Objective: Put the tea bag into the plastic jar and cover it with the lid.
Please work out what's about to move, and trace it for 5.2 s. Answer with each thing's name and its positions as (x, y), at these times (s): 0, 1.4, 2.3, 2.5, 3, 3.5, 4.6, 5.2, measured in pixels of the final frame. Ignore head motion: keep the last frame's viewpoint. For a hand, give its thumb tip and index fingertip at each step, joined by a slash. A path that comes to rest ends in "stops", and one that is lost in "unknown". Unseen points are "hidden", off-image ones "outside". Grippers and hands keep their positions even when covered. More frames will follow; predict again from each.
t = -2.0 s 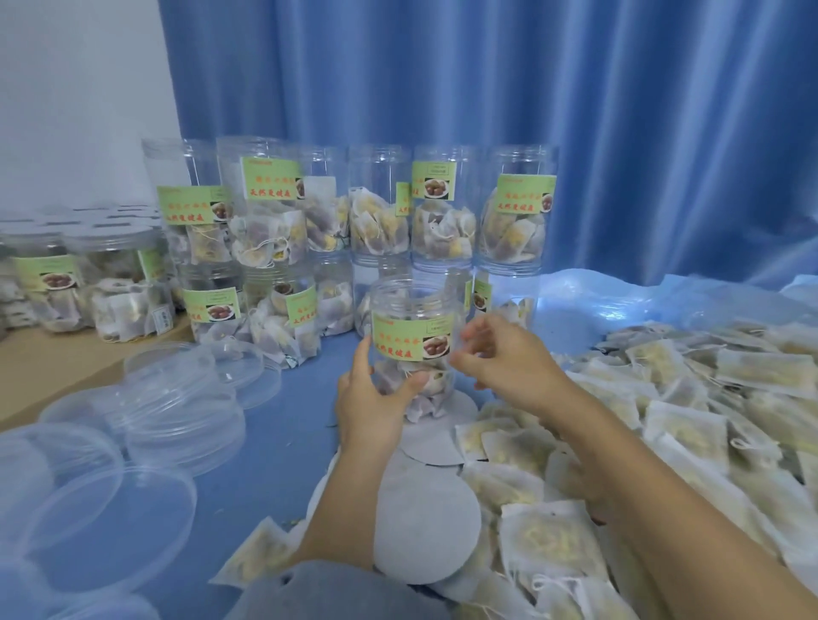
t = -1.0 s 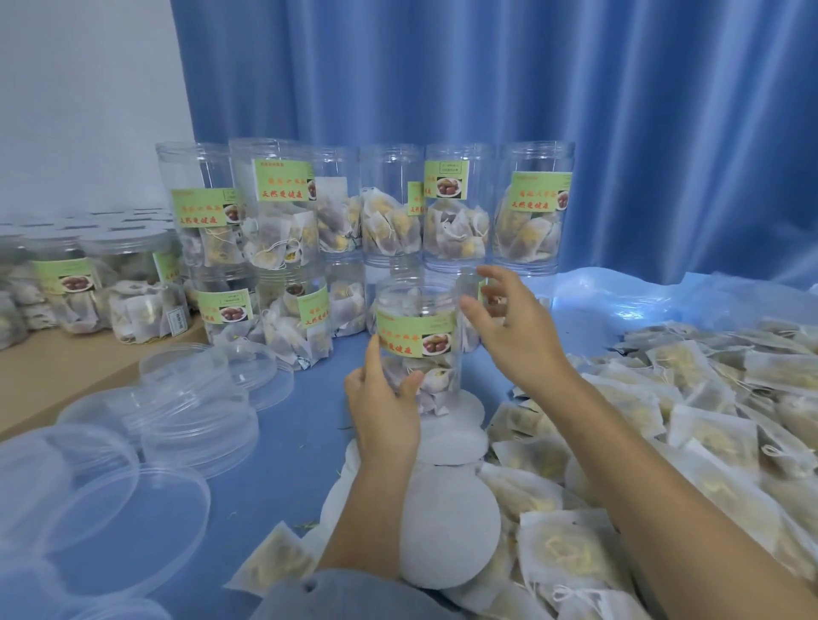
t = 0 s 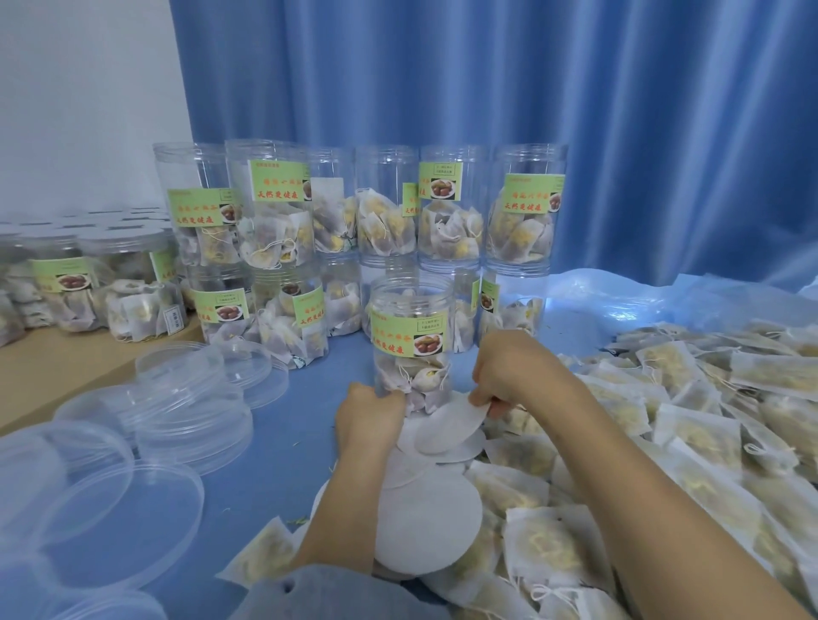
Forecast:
white round seal liner: (451, 424) (355, 455) (475, 353) (464, 344) (351, 344) (329, 372) (384, 341) (358, 341)
clear plastic lid: hidden hidden hidden hidden hidden (229, 365) (367, 338) (356, 342)
left hand: (398, 394)/(383, 408) (269, 523)/(259, 508) (411, 270)/(408, 259) (403, 284)/(362, 271) (256, 327)/(250, 331) (223, 359)/(229, 364) (378, 316)/(401, 318) (344, 321)/(374, 316)
right hand: (476, 392)/(487, 382) (350, 429)/(333, 383) (475, 333)/(475, 304) (461, 327)/(465, 298) (350, 324)/(347, 293) (324, 354)/(318, 326) (367, 328)/(382, 295) (361, 291)/(342, 331)

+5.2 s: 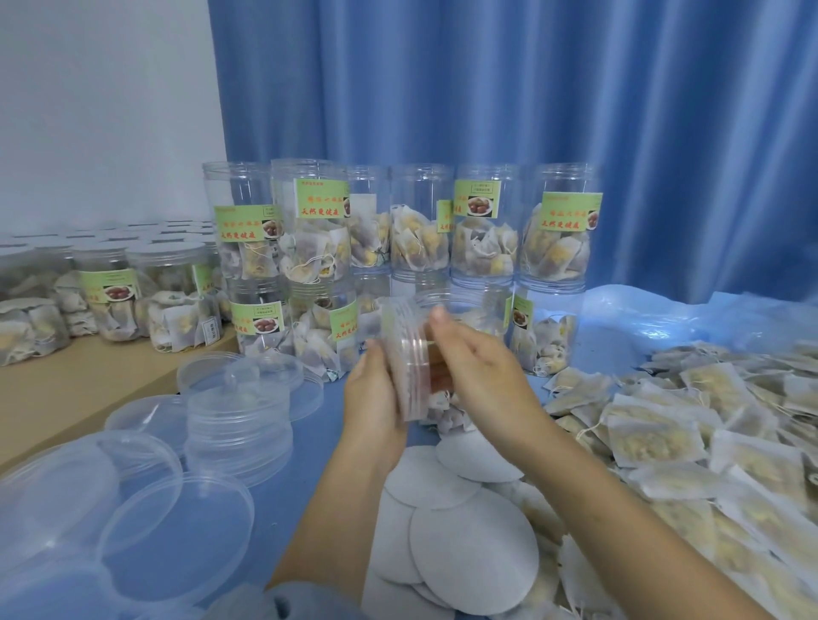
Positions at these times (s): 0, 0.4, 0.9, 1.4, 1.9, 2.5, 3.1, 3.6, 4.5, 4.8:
clear plastic jar with green label: hidden hidden hidden (450, 363) (451, 342) (422, 356) (419, 362) (422, 365) (447, 310) (360, 290)
white round seal liner: (409, 359) (401, 347) (454, 330) (451, 300) (487, 295) (499, 356) (495, 362) (493, 349) (480, 267) (391, 237)
clear plastic lid: (404, 359) (401, 347) (454, 330) (451, 305) (485, 298) (495, 356) (491, 362) (489, 349) (479, 269) (391, 240)
left hand: (387, 337)/(417, 333) (356, 308)/(384, 308) (412, 315)/(447, 307) (396, 360)/(404, 362) (391, 351)/(390, 362) (372, 358)/(372, 340) (366, 358)/(370, 343) (365, 355)/(372, 344) (505, 366)/(473, 270) (405, 351)/(359, 226)
right hand: (419, 310)/(396, 349) (417, 349)/(425, 307) (414, 369)/(462, 276) (412, 309)/(417, 280) (443, 329)/(461, 256) (503, 313)/(496, 312) (494, 320)/(490, 334) (462, 395)/(479, 292) (456, 329)/(505, 250) (358, 328)/(426, 203)

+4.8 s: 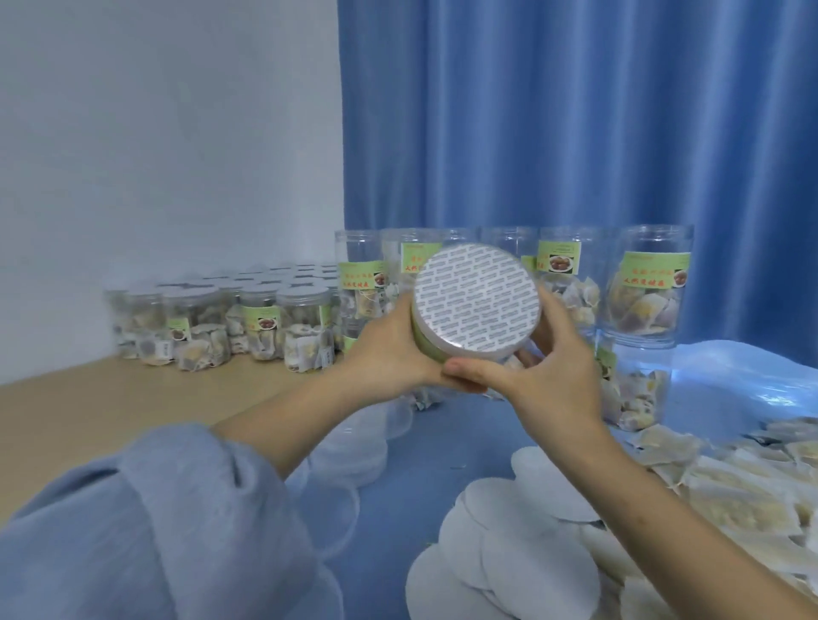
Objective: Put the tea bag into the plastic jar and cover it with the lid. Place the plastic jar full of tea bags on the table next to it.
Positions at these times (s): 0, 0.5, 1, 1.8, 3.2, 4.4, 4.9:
clear plastic jar with green label: (450, 339) (237, 351) (233, 389) (230, 337) stops
white round seal liner: (477, 298) (219, 287) (204, 327) (220, 297) stops
clear plastic lid: (477, 300) (240, 291) (224, 332) (227, 298) stops
clear plastic jar with green label: (419, 258) (419, 258) (419, 258) (419, 258) (419, 258) (521, 380) (506, 393)
left hand: (483, 390)/(452, 290) (193, 377)/(191, 325) (177, 377)/(157, 347) (373, 331)/(375, 323) (400, 324)/(389, 323) (549, 434)/(477, 370) (538, 445)/(474, 384)
right hand: (450, 370)/(505, 277) (126, 335)/(197, 281) (139, 348)/(197, 323) (362, 314)/(353, 312) (374, 275)/(436, 216) (520, 410)/(568, 347) (617, 464)/(618, 418)

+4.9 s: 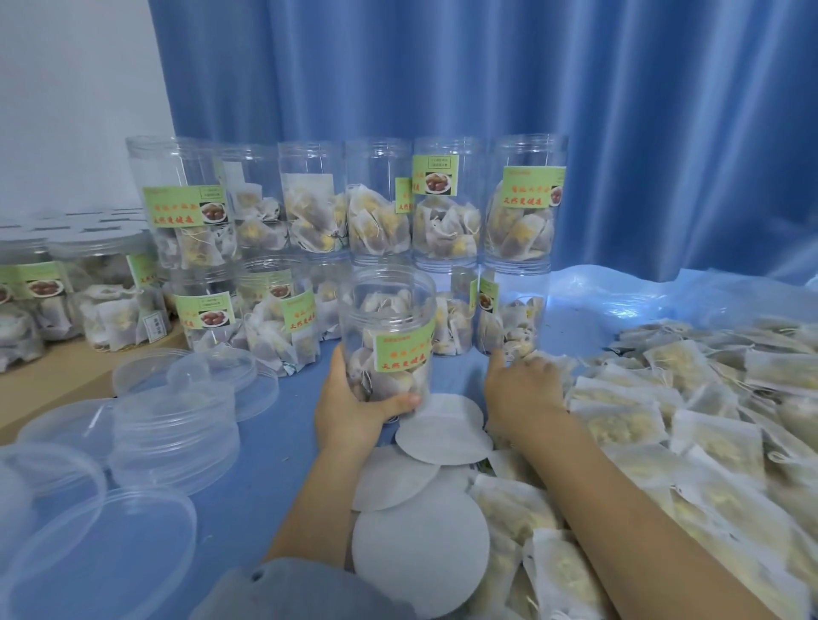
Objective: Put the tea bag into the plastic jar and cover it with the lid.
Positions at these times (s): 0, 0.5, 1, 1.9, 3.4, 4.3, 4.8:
clear plastic jar with green label: (387, 340) (358, 325) (353, 322) (360, 338) (324, 369) (324, 369) (355, 335)
white tea bag: (539, 363) (447, 298) hidden hidden hidden hidden hidden
white round seal liner: (444, 438) (444, 438) (444, 438) (431, 411) (323, 350) (399, 303) (467, 279)
clear plastic lid: hidden hidden hidden (169, 401) (284, 389) (395, 305) (463, 282)
left hand: (424, 394)/(350, 335) (390, 380)/(305, 325) (390, 377)/(305, 326) (334, 339)/(299, 322) (217, 356)/(271, 375) (337, 305)/(304, 315) (393, 372)/(302, 335)
right hand: (503, 398)/(503, 349) (450, 295)/(467, 270) (436, 301)/(439, 290) (422, 374)/(437, 355) (361, 331)/(356, 321) (399, 280)/(391, 274) (469, 260)/(472, 243)

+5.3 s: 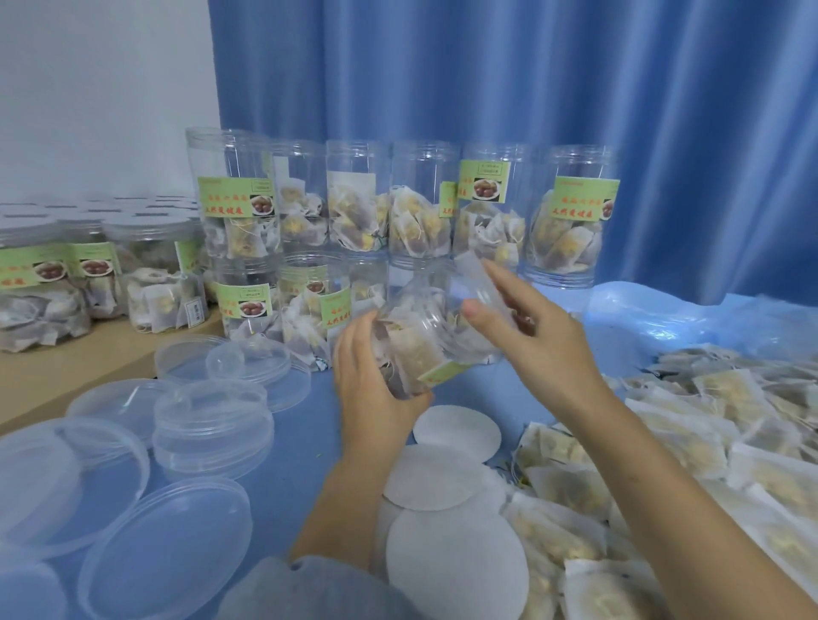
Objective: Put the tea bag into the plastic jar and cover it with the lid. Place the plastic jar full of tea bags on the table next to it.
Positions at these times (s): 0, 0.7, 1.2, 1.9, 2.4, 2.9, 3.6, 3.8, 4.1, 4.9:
clear plastic jar with green label: (428, 332) (438, 349) (435, 338) (456, 309) (378, 288) (25, 289) (74, 295) stops
white round seal liner: (483, 304) (495, 339) (484, 318) (450, 246) (404, 245) (37, 205) (63, 232) stops
clear plastic lid: (479, 307) (491, 340) (478, 319) (452, 252) (402, 249) (33, 212) (64, 236) stops
left hand: (432, 391)/(374, 313) (430, 389)/(393, 308) (421, 384)/(379, 312) (483, 372)/(407, 292) (353, 386)/(351, 264) (36, 376)/(10, 277) (31, 338)/(4, 301) (54, 334)/(37, 310) (202, 280)/(209, 269) (368, 337)/(343, 330)
right hand: (467, 298)/(473, 257) (481, 415)/(449, 290) (454, 407)/(460, 253) (432, 318)/(474, 260) (355, 369)/(402, 290) outside/(64, 256) (73, 318)/(108, 270) (68, 323)/(120, 268) (221, 291)/(228, 248) (404, 324)/(412, 284)

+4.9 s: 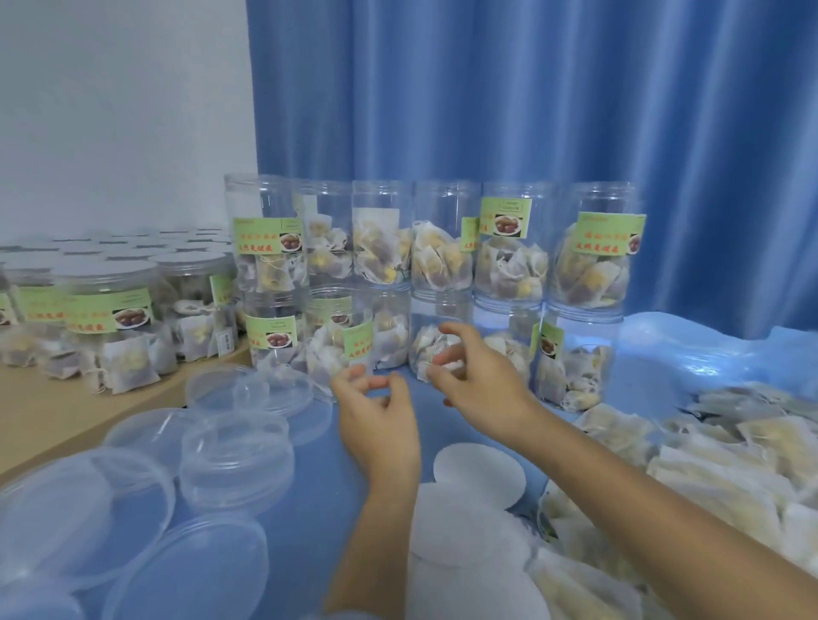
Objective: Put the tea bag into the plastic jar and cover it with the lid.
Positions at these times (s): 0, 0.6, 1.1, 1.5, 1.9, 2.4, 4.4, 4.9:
clear plastic jar with green label: (340, 343) (334, 341) (420, 371) (469, 368) (466, 371) (468, 375) (417, 375) (417, 375)
white tea bag: hidden hidden hidden hidden (588, 500) (529, 314) hidden hidden
clear plastic lid: (235, 441) (235, 441) (235, 441) (235, 441) (235, 441) (235, 441) (228, 427) (271, 432)
left hand: (389, 374)/(364, 367) (335, 392)/(325, 385) (452, 391)/(370, 342) (474, 420)/(425, 344) (470, 424)/(424, 347) (471, 430)/(432, 349) unknown
right hand: (425, 362)/(432, 321) (330, 322)/(339, 313) (424, 366)/(431, 342) (530, 440)/(535, 446) (597, 504)/(608, 497) (543, 323)/(547, 312) (221, 430)/(232, 428) (266, 474)/(297, 423)

